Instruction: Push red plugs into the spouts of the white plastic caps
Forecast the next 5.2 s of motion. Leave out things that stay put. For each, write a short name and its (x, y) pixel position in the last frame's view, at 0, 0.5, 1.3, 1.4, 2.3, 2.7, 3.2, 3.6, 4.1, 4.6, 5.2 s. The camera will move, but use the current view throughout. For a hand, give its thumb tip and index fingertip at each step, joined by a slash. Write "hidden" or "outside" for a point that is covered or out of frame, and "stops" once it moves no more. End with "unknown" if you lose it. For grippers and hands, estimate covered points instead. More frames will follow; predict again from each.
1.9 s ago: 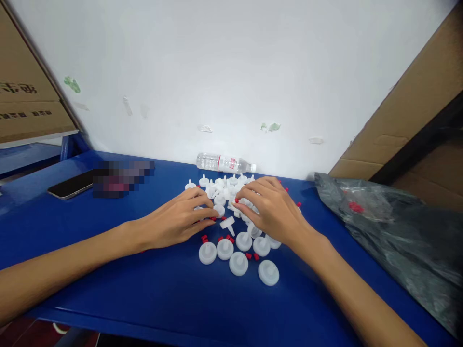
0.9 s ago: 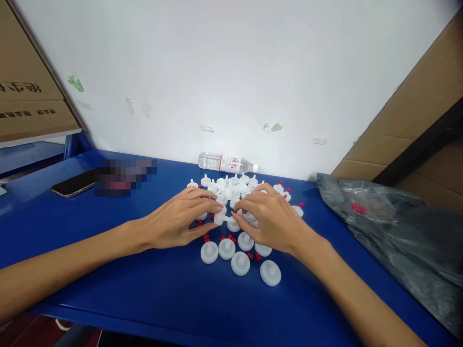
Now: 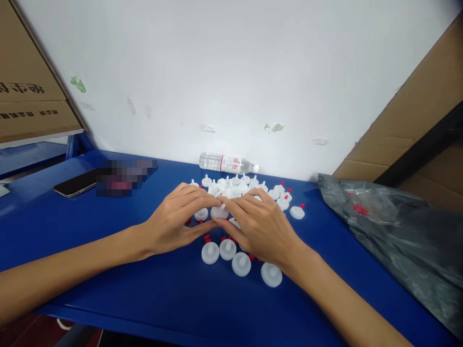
white plastic spout cap: (222, 200) (232, 197) (230, 202) (230, 202) (228, 206) (226, 208) (227, 209) (228, 211) (228, 211) (227, 212) (227, 216)
left hand: (218, 221)/(222, 207) (215, 222)/(218, 222) (213, 222)/(219, 222) (214, 223)/(218, 221) (211, 205)/(219, 192) (210, 210)/(221, 203) (210, 212)/(222, 206) (213, 215)/(223, 210) (215, 214)/(223, 207) (215, 215)/(223, 210) (214, 218)/(223, 215)
right hand: (217, 220)/(218, 201) (233, 203)/(234, 190) (228, 209)/(230, 197) (228, 209)/(229, 197) (228, 211)/(228, 198) (224, 215)/(225, 201) (223, 216)/(225, 200) (222, 219)/(224, 205) (221, 219)/(227, 205) (219, 221)/(225, 207) (218, 223)/(226, 213)

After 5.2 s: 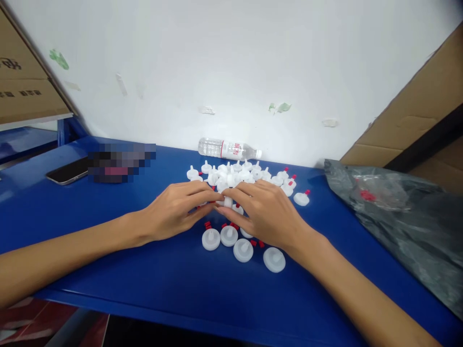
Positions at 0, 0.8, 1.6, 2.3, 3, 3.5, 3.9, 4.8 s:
white plastic spout cap: (227, 201) (227, 201) (226, 203) (224, 207) (223, 213) stops
left hand: (214, 204)/(223, 201) (217, 204)/(219, 195) (213, 202)/(217, 203) (213, 204)/(211, 212) (213, 208)/(209, 219) (213, 208)/(207, 219) (214, 209)/(208, 219) (214, 210)/(205, 222)
right hand: (218, 209)/(226, 199) (219, 210)/(227, 196) (214, 216)/(222, 194) (213, 217)/(220, 197) (210, 224)/(220, 206) (212, 223)/(221, 206) (213, 223)/(220, 206) (213, 224)/(225, 212)

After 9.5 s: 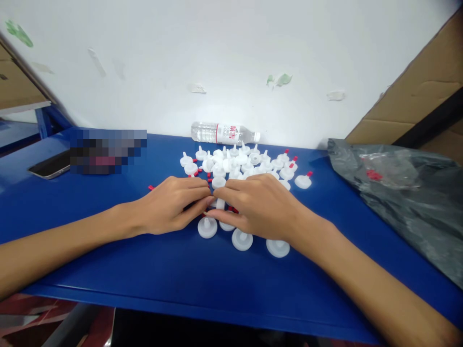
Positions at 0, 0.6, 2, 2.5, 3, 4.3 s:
white plastic spout cap: (220, 203) (220, 203) (220, 204) (220, 202) (219, 192) (219, 188)
left hand: (209, 200)/(200, 211) (210, 199)/(199, 212) (210, 201)/(204, 210) (208, 200)/(202, 210) (202, 191)/(210, 193) (198, 186)/(211, 184)
right hand: (208, 214)/(222, 203) (209, 214)/(223, 203) (211, 213)/(226, 203) (210, 212)/(223, 201) (207, 203)/(220, 187) (210, 196)/(218, 182)

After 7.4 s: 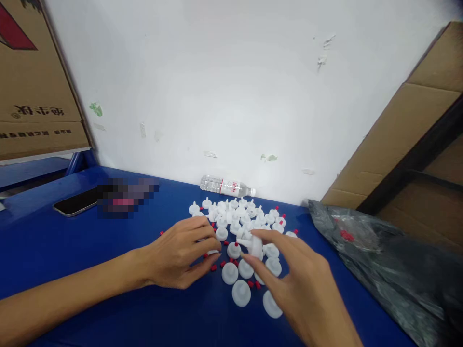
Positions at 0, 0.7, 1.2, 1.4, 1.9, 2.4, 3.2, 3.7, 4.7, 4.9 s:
white plastic spout cap: (253, 246) (253, 247) (240, 256) (237, 259) (228, 264) (306, 254) (288, 274) stops
white plastic spout cap: (230, 274) (230, 274) (230, 274) (230, 274) (230, 274) (230, 274) (230, 274) (229, 273) (238, 255) (235, 257)
small red plug: hidden hidden hidden hidden (219, 262) (298, 249) (295, 259) (294, 267) stops
left hand: (214, 253)/(219, 256) (218, 272)/(220, 272) (218, 258)/(226, 254) (221, 259)/(228, 247) (217, 260)/(220, 261) (217, 277)/(215, 271) (218, 257)/(221, 258) (214, 254)/(230, 248) (217, 254)/(219, 253) (217, 259)/(219, 258)
right hand: (247, 252)/(251, 235) (248, 254)/(249, 232) (235, 267)/(235, 243) (231, 270)/(232, 246) (226, 271)/(224, 249) (297, 255)/(300, 245) (257, 271)/(249, 269) (245, 285)/(223, 275) (236, 263)/(231, 226) (232, 265)/(227, 226)

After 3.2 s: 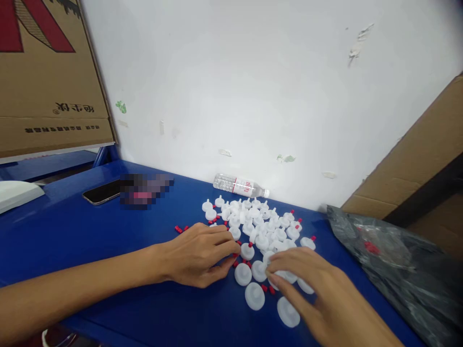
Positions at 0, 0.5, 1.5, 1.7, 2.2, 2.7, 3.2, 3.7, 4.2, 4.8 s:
white plastic spout cap: (243, 275) (242, 273) (253, 256) (251, 258) (250, 255) (280, 253) (308, 251) (334, 250) (318, 271) (321, 272)
small red plug: hidden hidden hidden hidden (237, 248) (235, 253) (283, 246) (321, 240) (327, 264) (328, 265)
left hand: (234, 257)/(236, 257) (230, 253)/(246, 249) (235, 253)/(237, 252) (234, 259)/(236, 258) (238, 254)/(233, 247) (229, 250)/(232, 259) (233, 252)/(232, 267) (236, 264)/(238, 261) (235, 263)/(239, 262) (233, 257)/(243, 257)
right hand: (275, 275)/(266, 273) (262, 289)/(239, 276) (253, 265)/(251, 226) (248, 266)/(246, 225) (252, 261)/(239, 232) (257, 268)/(228, 238) (258, 267)/(229, 228) (322, 245)/(323, 240) (323, 262)/(322, 258) (270, 294)/(261, 282)

